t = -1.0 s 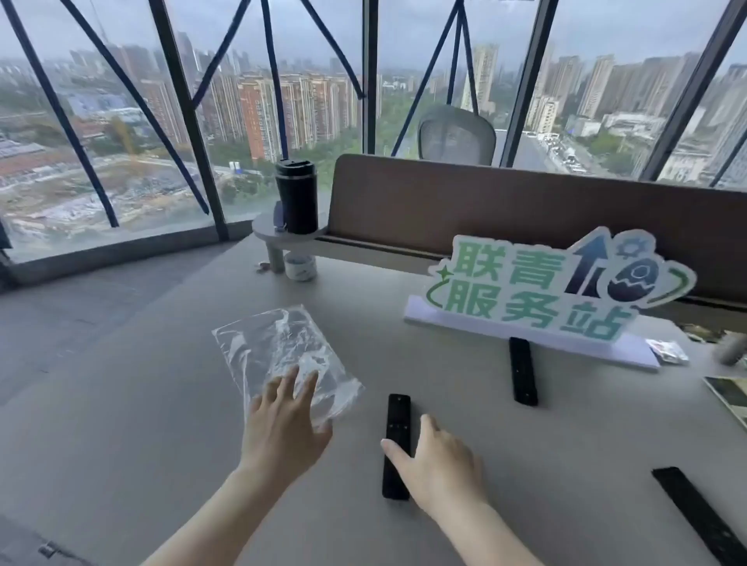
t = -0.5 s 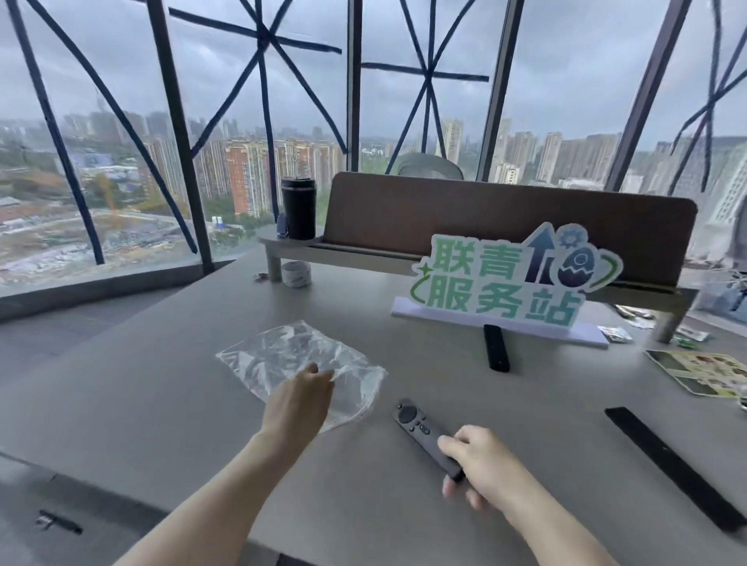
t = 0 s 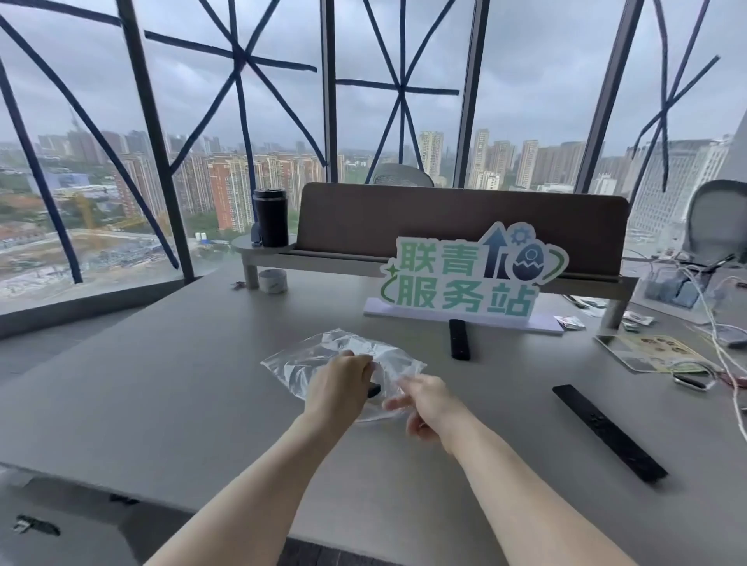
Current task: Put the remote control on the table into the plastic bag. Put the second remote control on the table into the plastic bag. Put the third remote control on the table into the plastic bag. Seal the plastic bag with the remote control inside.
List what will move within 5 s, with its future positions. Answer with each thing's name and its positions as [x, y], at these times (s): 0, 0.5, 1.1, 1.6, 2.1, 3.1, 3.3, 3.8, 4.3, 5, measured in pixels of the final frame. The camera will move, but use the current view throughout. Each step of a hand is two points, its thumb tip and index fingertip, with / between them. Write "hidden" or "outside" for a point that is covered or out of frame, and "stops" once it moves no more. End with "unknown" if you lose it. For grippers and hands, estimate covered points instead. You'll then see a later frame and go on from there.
clear zip plastic bag: [342, 372] [353, 375] [354, 371] [448, 395] [439, 405] [438, 410] [434, 416] [464, 372] [489, 396] [524, 383]
dark remote with round button pad: [364, 387] [334, 371] [329, 369] [431, 403] [440, 414] [446, 431] [444, 427] [462, 415] [453, 485] [485, 465]
short black remote: [459, 338] [464, 344] [468, 363] [495, 405] [480, 421] [472, 427] [475, 430] [446, 419] [437, 444] [473, 430]
long black remote: [608, 432] [608, 432] [608, 432] [608, 432] [598, 430] [418, 381] [418, 382] [472, 391] [475, 452] [512, 444]
left hand: [370, 362]/[366, 379] [385, 360]/[391, 355] [404, 338]/[405, 349] [510, 355]/[512, 366] [476, 389]/[479, 403] [471, 404]/[473, 401] [438, 451]/[457, 411] [398, 296]/[391, 297] [445, 297]/[434, 301] [446, 275]/[447, 278]
right hand: [400, 377]/[390, 388] [465, 346]/[477, 365] [495, 366]/[494, 391] [525, 397]/[527, 434] [616, 452]/[637, 460] [507, 427]/[512, 403] [515, 417]/[505, 419] [537, 297]/[524, 295] [590, 286]/[585, 307] [633, 266]/[643, 287]

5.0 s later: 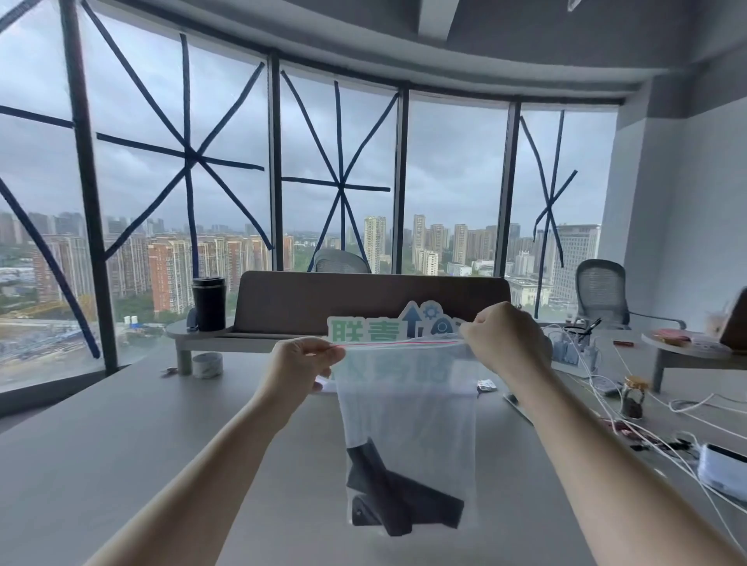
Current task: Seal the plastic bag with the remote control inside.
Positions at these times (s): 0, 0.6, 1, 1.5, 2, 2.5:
clear zip plastic bag: [407, 434] [404, 449] [403, 453] [389, 444] [359, 444] [355, 447]
dark remote with round button pad: [376, 511] [356, 523] [354, 525] [339, 516] [316, 517] [315, 518]
short black remote: [381, 488] [370, 499] [369, 500] [349, 495] [323, 492] [320, 495]
long black remote: [413, 496] [402, 513] [403, 516] [385, 512] [360, 507] [363, 515]
left hand: [344, 349]/[344, 352] [366, 358]/[366, 360] [362, 360]/[366, 361] [339, 355]/[341, 360] [301, 356]/[306, 358] [287, 354]/[292, 359]
right hand: [474, 335]/[480, 350] [373, 353]/[376, 357] [371, 353]/[374, 363] [398, 356]/[404, 367] [425, 362]/[434, 374] [423, 353]/[433, 368]

